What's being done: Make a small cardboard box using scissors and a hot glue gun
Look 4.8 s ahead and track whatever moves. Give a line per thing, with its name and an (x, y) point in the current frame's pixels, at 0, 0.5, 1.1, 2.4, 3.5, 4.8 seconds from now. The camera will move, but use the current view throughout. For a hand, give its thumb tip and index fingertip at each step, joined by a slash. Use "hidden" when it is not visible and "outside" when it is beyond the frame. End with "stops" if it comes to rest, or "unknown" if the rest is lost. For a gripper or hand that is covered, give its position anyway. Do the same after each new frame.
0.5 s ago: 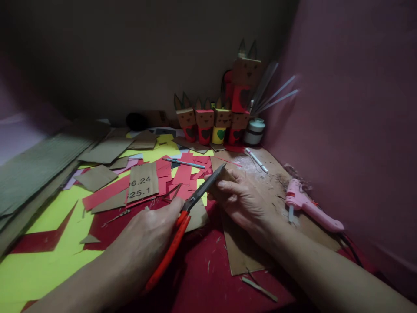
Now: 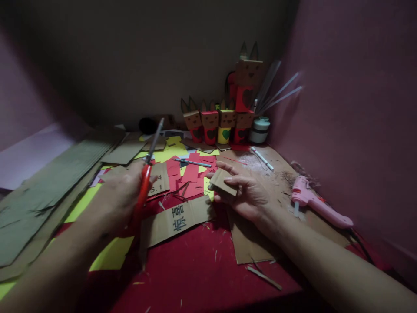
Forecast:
scissors with red and yellow handles: hidden (108, 190) (126, 192) (121, 193) stops
small plain cardboard piece: (223, 182) (216, 190) (223, 184) (221, 198) (214, 195) (217, 192)
cardboard piece printed with Chinese characters: (179, 218) (179, 218) (179, 218) (199, 193) (193, 182) (203, 199)
right hand: (225, 183)/(221, 164) (230, 201)/(210, 174) (240, 183)/(217, 166) (214, 198)/(204, 196) (209, 194)/(204, 191) (208, 208)/(203, 194)

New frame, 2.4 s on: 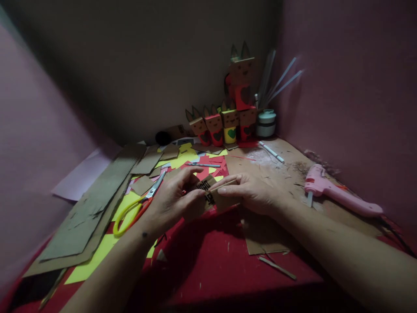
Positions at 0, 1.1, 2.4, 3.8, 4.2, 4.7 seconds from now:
small plain cardboard piece: (225, 193) (218, 191) (221, 188) (221, 180) stops
cardboard piece printed with Chinese characters: (206, 190) (200, 182) (211, 195) (214, 188) stops
left hand: (203, 188)/(204, 172) (203, 187)/(201, 180) (210, 195)/(206, 187) (217, 193)/(209, 201) (211, 196)/(209, 200) (212, 196)/(207, 204)
right hand: (217, 193)/(210, 193) (213, 191)/(209, 188) (213, 202)/(210, 191) (214, 188)/(210, 173) (211, 192)/(204, 181) (214, 190)/(208, 182)

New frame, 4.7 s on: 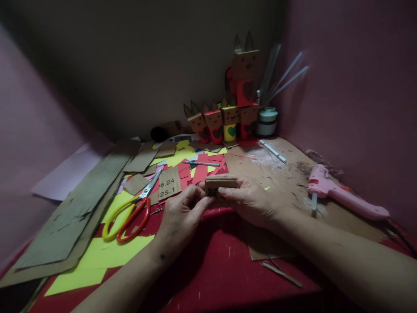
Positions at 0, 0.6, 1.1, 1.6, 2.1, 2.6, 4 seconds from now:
small plain cardboard piece: (222, 182) (225, 187) (228, 191) (221, 181) (219, 183) (217, 184) (212, 184)
cardboard piece printed with Chinese characters: (218, 190) (217, 189) (202, 179) (214, 191) (213, 198) (211, 198) (214, 206)
left hand: (212, 196)/(207, 206) (214, 196)/(201, 206) (200, 183)/(189, 190) (214, 199)/(207, 203) (209, 197)/(210, 202) (200, 189)/(202, 196) (211, 209)/(212, 223)
right hand: (217, 192)/(209, 182) (221, 180)/(216, 168) (225, 175)/(221, 173) (212, 192)/(211, 185) (205, 210)/(212, 197) (209, 207)/(209, 210) (208, 197)/(209, 201)

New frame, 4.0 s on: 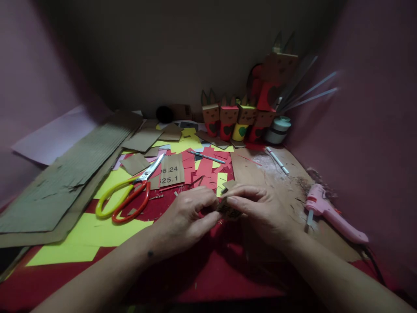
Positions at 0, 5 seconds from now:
cardboard piece printed with Chinese characters: (227, 207) (236, 196)
right hand: (225, 198)/(225, 202) (237, 185)/(229, 187)

